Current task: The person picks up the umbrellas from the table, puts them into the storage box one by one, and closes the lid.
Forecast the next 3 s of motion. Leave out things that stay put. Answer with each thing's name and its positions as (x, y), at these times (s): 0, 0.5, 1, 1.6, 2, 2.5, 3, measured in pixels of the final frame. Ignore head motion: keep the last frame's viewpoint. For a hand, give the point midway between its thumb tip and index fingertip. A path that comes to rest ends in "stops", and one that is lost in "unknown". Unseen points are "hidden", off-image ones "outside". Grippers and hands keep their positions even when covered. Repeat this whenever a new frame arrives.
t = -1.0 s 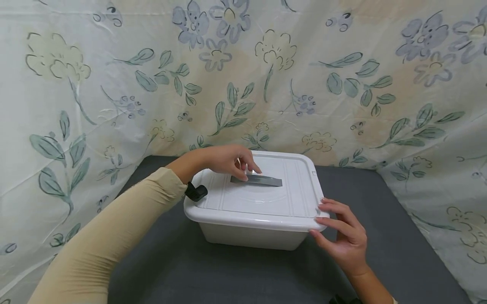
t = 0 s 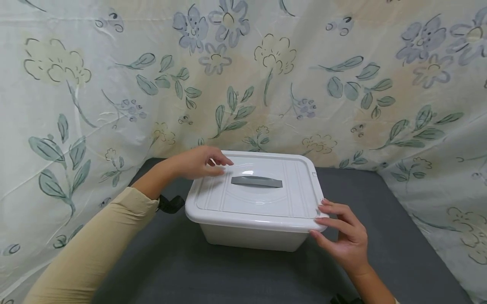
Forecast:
left hand: (229, 170) (220, 164) stops

